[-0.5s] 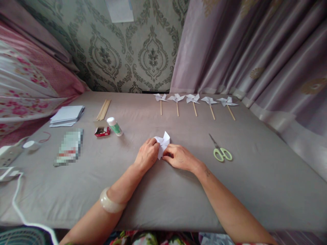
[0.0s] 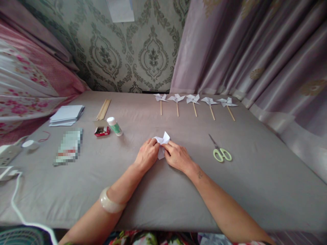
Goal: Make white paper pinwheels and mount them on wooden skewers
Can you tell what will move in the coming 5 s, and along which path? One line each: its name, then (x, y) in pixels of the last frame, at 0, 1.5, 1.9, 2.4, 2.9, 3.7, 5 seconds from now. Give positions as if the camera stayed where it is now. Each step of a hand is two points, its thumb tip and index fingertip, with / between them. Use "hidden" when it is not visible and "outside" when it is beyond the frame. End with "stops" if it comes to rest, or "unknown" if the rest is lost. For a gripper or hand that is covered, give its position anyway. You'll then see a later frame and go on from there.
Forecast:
right hand: (166, 150)/(161, 148) (169, 144)/(167, 146) (166, 155)/(165, 154) (164, 156)/(164, 158) (165, 151)/(165, 154) (166, 147)/(166, 148) (166, 146)/(166, 148)

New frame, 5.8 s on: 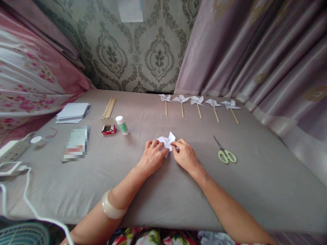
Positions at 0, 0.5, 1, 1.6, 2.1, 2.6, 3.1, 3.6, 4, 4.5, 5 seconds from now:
left hand: (164, 153)/(169, 151) (164, 153)/(168, 151) (162, 151)/(165, 151) (162, 151)/(165, 151) (162, 151)/(165, 151) (161, 150)/(164, 150) (157, 143)/(160, 143) (152, 141)/(155, 140) (164, 148)/(166, 147) (164, 150)/(166, 149) (164, 150)/(165, 150)
right hand: (174, 146)/(170, 145) (171, 150)/(167, 150) (170, 149)/(168, 153) (173, 149)/(167, 147) (170, 149)/(166, 149) (170, 149)/(167, 151) (171, 147)/(166, 149) (182, 146)/(176, 144) (171, 150)/(170, 151) (177, 153)/(172, 154) (172, 150)/(171, 152)

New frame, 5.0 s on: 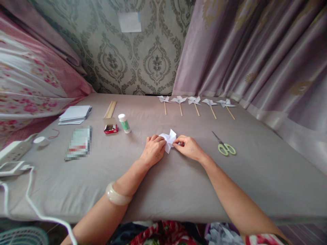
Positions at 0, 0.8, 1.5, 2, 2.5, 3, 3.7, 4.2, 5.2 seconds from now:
white paper pinwheel: (169, 140) (167, 140) (168, 130) (170, 131) (167, 131) (165, 133) (165, 135) (166, 136) (169, 137)
left hand: (165, 145)/(167, 146) (164, 139)/(159, 137) (165, 136)/(157, 133) (165, 136)/(160, 133) (167, 137)/(167, 132) (166, 135)/(165, 132) (165, 138)/(165, 135) (165, 137)/(165, 138) (171, 139)/(169, 141)
right hand: (174, 145)/(173, 147) (175, 145)/(172, 147) (175, 145)/(171, 143) (178, 146)/(171, 143) (177, 147)/(169, 144) (173, 150)/(165, 149) (171, 149)/(165, 148) (172, 145)/(169, 146) (174, 141)/(173, 144)

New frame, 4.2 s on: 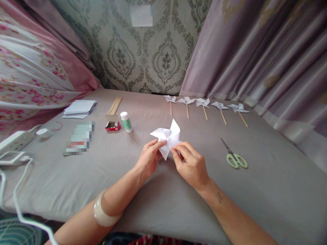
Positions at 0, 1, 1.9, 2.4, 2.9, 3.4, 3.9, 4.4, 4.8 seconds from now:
white paper pinwheel: (169, 140) (172, 141) (171, 144) (172, 148) (174, 147) stops
left hand: (168, 141)/(168, 141) (174, 145)/(172, 146) (172, 144)/(172, 143) (174, 149)/(173, 151) (168, 145)/(166, 144) (164, 143)/(162, 141) (163, 143)/(163, 141) (163, 140)/(161, 144) (131, 126)/(123, 121)
right hand: (175, 150)/(171, 151) (178, 146)/(176, 149) (182, 141)/(184, 138) (172, 148)/(171, 149) (176, 146)/(176, 147) (176, 145)/(180, 139) (189, 140)/(186, 138) (181, 142)/(183, 145) (166, 139)/(168, 143)

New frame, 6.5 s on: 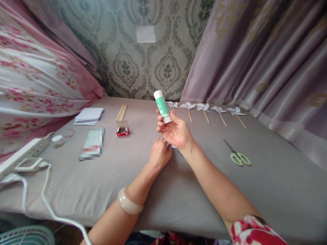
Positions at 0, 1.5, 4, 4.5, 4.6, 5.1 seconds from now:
green and white glue stick: (162, 107) (137, 126) stops
left hand: (169, 145)/(172, 145) (114, 128)/(116, 125) unknown
right hand: (168, 110)/(157, 114) (149, 156)/(149, 143) (157, 161)/(153, 153) stops

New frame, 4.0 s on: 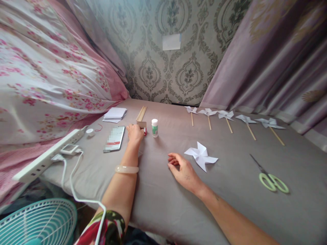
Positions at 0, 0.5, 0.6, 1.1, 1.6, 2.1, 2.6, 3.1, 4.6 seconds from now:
white paper pinwheel: (201, 156) (201, 156) (201, 156) (201, 156) (201, 156) (201, 156) (201, 156) (206, 156) (212, 154)
small metal thumbtack: hidden hidden hidden hidden (189, 134) (199, 146) (224, 146) (209, 159) (211, 156)
right hand: (170, 164)/(167, 156) (170, 164)/(167, 156) (170, 164)/(167, 157) (171, 163)/(167, 156) (196, 142)/(195, 138) (201, 147)/(201, 147) (226, 146)/(226, 145) (212, 163)/(207, 161) (213, 157)/(211, 159)

